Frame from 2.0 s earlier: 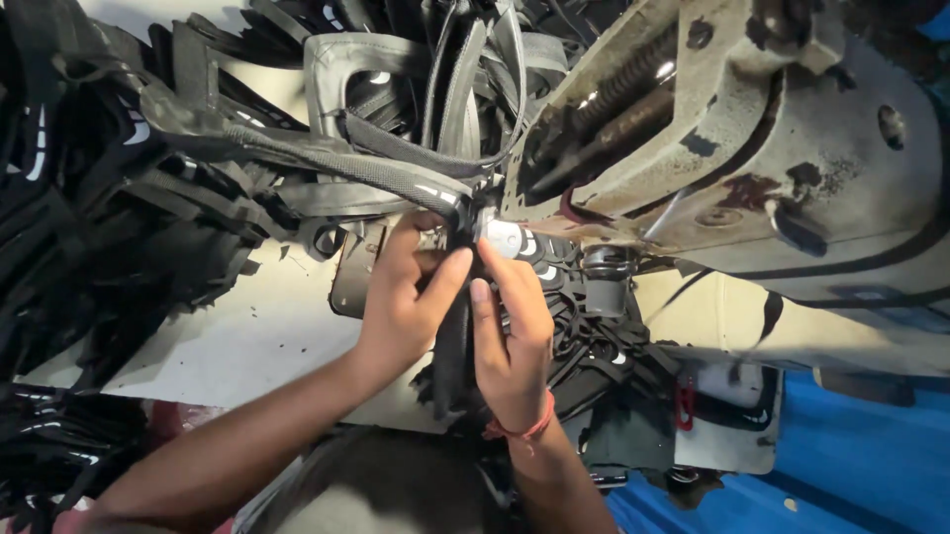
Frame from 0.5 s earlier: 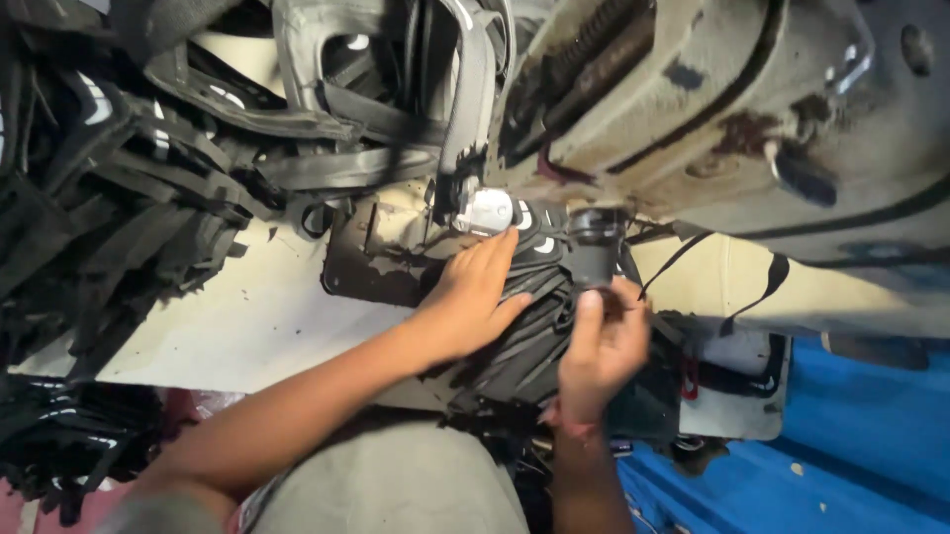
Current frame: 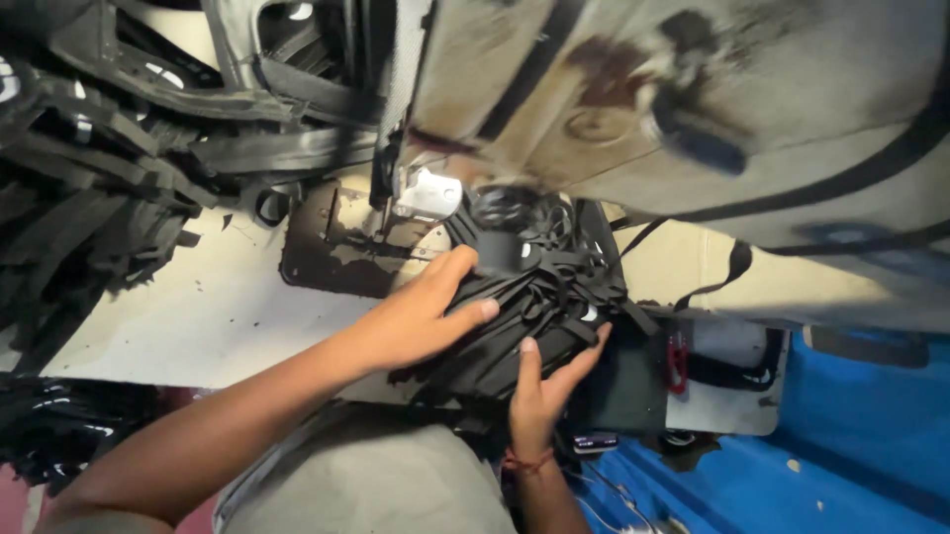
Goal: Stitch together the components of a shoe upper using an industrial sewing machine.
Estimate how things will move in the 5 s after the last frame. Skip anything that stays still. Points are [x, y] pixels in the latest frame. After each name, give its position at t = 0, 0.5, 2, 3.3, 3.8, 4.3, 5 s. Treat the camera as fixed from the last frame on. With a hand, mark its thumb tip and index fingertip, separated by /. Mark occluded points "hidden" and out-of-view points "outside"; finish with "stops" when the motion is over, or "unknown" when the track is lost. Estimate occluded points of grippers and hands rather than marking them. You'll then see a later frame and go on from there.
black V-shaped strap with white marks: hidden hidden [382, 287] [393, 175] [385, 143] [399, 119] [401, 131]
stack of black V-shaped straps: [522, 311] [511, 312] [496, 295] stops
black binding tape: [739, 263] [739, 263] [739, 263] [739, 263] [739, 263] [766, 249] [722, 220]
left hand: [486, 320]/[482, 278] [464, 304]/[465, 266] [415, 226]/[413, 181] [414, 214]/[424, 147] [424, 204]/[426, 186] [412, 184]/[420, 158] [421, 194]/[422, 172]
right hand: [528, 346]/[601, 325] [509, 350]/[582, 330] [447, 258]/[452, 210] [439, 249]/[444, 193] [464, 235]/[456, 187] [788, 304]/[834, 295] [585, 288]/[613, 254]

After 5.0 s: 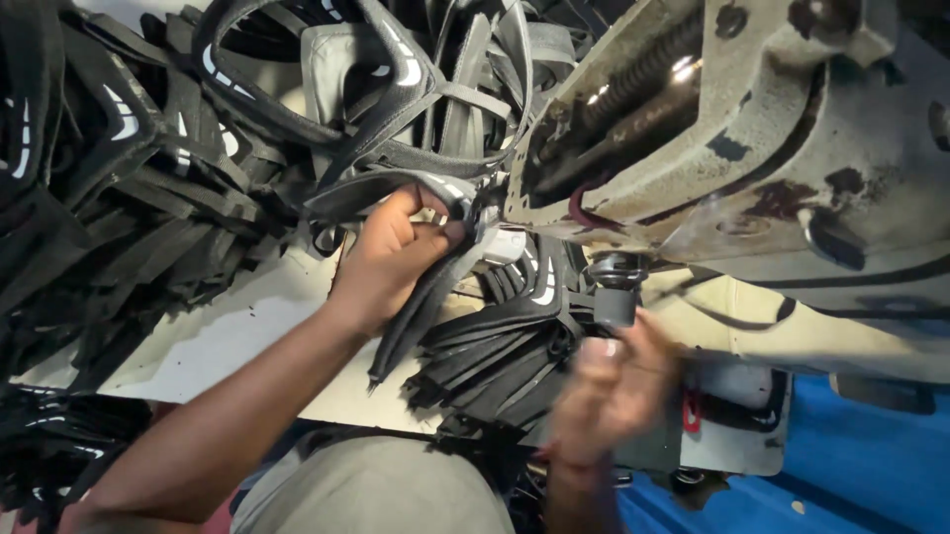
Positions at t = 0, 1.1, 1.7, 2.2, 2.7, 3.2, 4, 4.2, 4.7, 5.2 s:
black V-shaped strap with white marks: [460, 199] [469, 170] [448, 123] stops
black V-shaped strap with white marks: hidden hidden hidden [539, 404] [484, 390] [478, 393] [458, 377] [454, 374] [448, 325] [464, 254]
left hand: [454, 240]/[456, 217] [456, 286]/[448, 275] [490, 330]/[476, 317] [469, 440]/[490, 394] [455, 523]/[484, 486] [459, 511]/[468, 465] [461, 273]/[454, 235] [463, 253]/[460, 211] [436, 329]/[439, 276] [449, 255]/[463, 199]
right hand: [615, 347]/[644, 316] [477, 300]/[484, 249] [496, 372]/[506, 342] [556, 349]/[568, 306] [496, 358]/[536, 307] [497, 372]/[527, 306] [484, 306]/[493, 266] [479, 288]/[486, 250] [472, 296]/[483, 246] [479, 293]/[485, 248]

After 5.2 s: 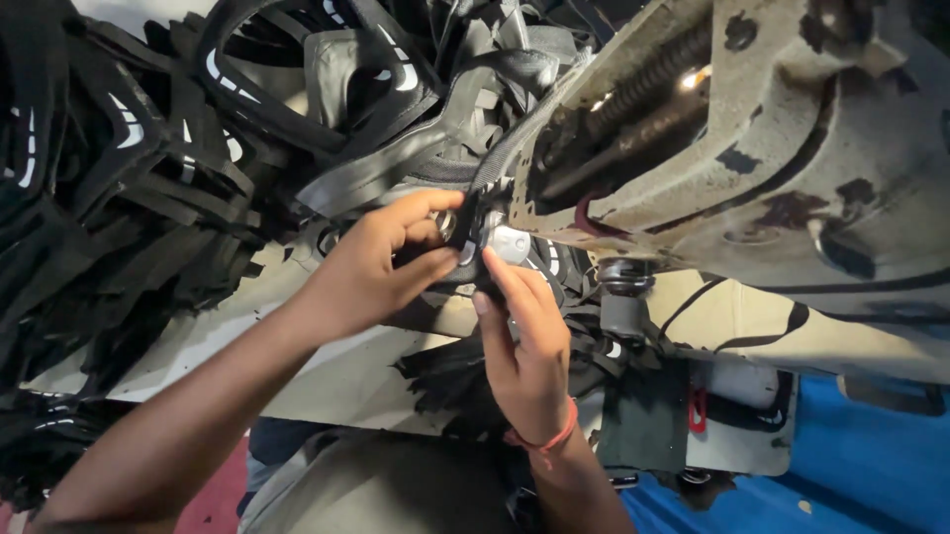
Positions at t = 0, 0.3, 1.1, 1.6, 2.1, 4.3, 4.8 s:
black V-shaped strap with white marks: [466, 260] [465, 225] [463, 203] [463, 209] [454, 223] [445, 118] [445, 118]
black V-shaped strap with white marks: hidden hidden hidden hidden hidden [512, 341] [470, 338]
left hand: [450, 260]/[464, 203] [448, 233]/[460, 220] [460, 233]/[449, 224] [452, 230]/[455, 220] [454, 254]/[444, 232] outside [470, 302]/[467, 255]
right hand: [481, 299]/[488, 254] [491, 295]/[491, 253] [792, 379]/[841, 370] [786, 374]/[806, 355] [469, 301]/[485, 252] [520, 309]/[530, 274] [485, 345]/[510, 302]

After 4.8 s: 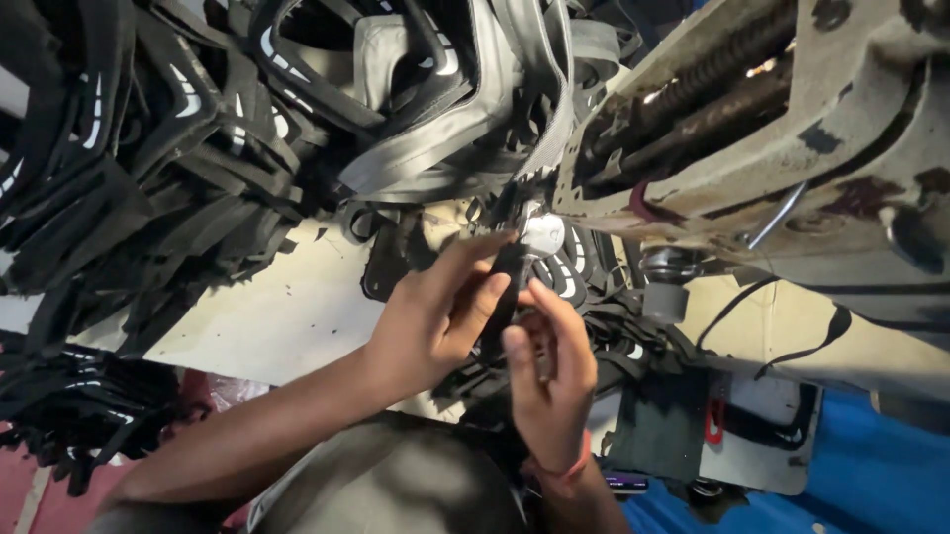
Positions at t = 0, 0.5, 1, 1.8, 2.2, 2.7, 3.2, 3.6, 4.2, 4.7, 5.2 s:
black V-shaped strap with white marks: [497, 323] [480, 344] [487, 297] [498, 223] [490, 209] [488, 194] [497, 197] [486, 209] [495, 161] [519, 116] [514, 88]
left hand: [500, 287]/[500, 240] [491, 250]/[494, 214] [472, 307]/[471, 271] [487, 219]/[503, 199] [474, 224]/[483, 201] [489, 225]/[495, 182] [485, 229]/[499, 191] [490, 237]/[477, 202] [467, 309]/[463, 293] [482, 217]/[491, 187] [501, 394]/[512, 374]
right hand: [510, 333]/[538, 291] [509, 290]/[519, 247] [502, 290]/[521, 237] [510, 285]/[513, 248] [519, 284]/[528, 234] [840, 391]/[896, 385] [833, 385]/[869, 376] [504, 297]/[526, 248] [501, 300]/[516, 249] [475, 338]/[493, 287] [574, 313]/[589, 278]

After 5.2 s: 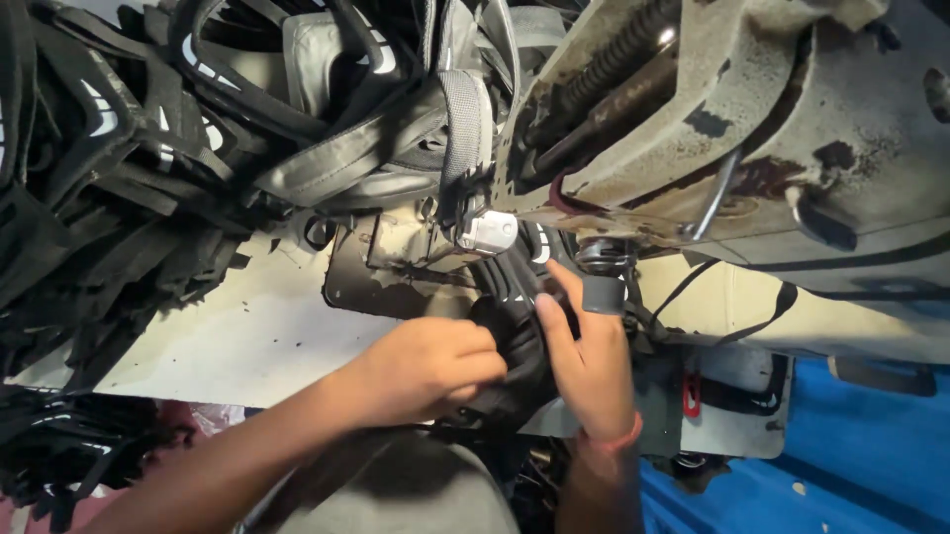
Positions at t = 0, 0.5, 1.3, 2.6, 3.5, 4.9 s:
black V-shaped strap with white marks: [520, 349] [436, 363] [430, 315] [436, 195] [445, 191] [432, 89]
left hand: [474, 390]/[483, 369] [449, 269]/[447, 229] [430, 314]/[427, 280] [443, 225]/[425, 212] [447, 223]/[432, 209] [433, 236]/[446, 187]
right hand: [541, 302]/[553, 267] [476, 314]/[492, 266] [464, 294]/[478, 232] [625, 332]/[641, 317] [559, 343]/[588, 304] [445, 334]/[455, 282]

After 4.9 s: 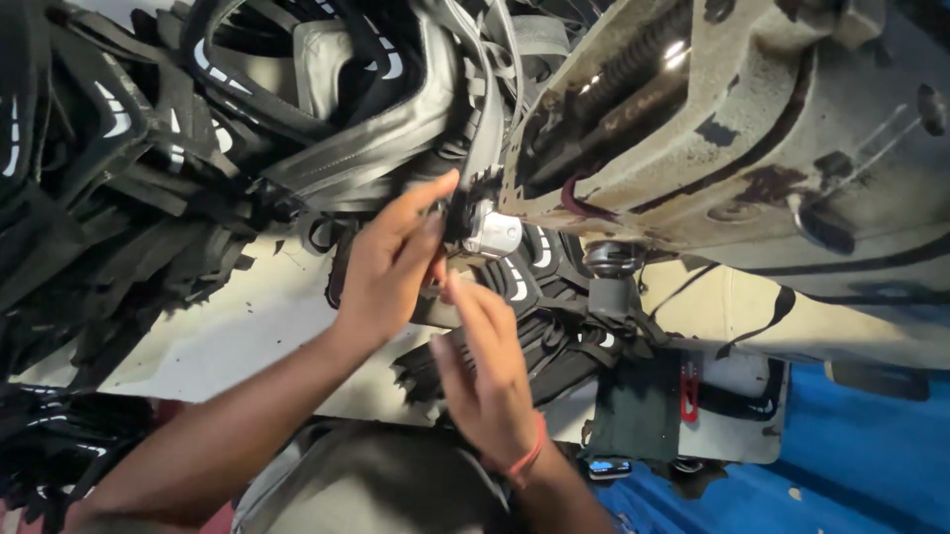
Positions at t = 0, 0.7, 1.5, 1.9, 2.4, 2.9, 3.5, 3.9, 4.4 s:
black V-shaped strap with white marks: hidden [487, 351] [430, 366] [445, 308] [460, 226] [448, 219] [456, 183] [454, 189] [444, 209]
left hand: [438, 239]/[450, 191] [476, 361]/[481, 324] [445, 251]/[435, 203] [425, 318]/[430, 259] [440, 229]/[455, 190] [446, 240]/[441, 217] [452, 218]/[457, 202] [443, 229]/[450, 207] [440, 255]/[432, 233]
right hand: [448, 336]/[460, 285] [486, 349]/[510, 301] [468, 283]/[476, 238] [462, 298]/[475, 241] [473, 284]/[476, 242] [489, 286]/[489, 234] [740, 351]/[779, 346] [747, 344]/[782, 336] [459, 291]/[473, 237]

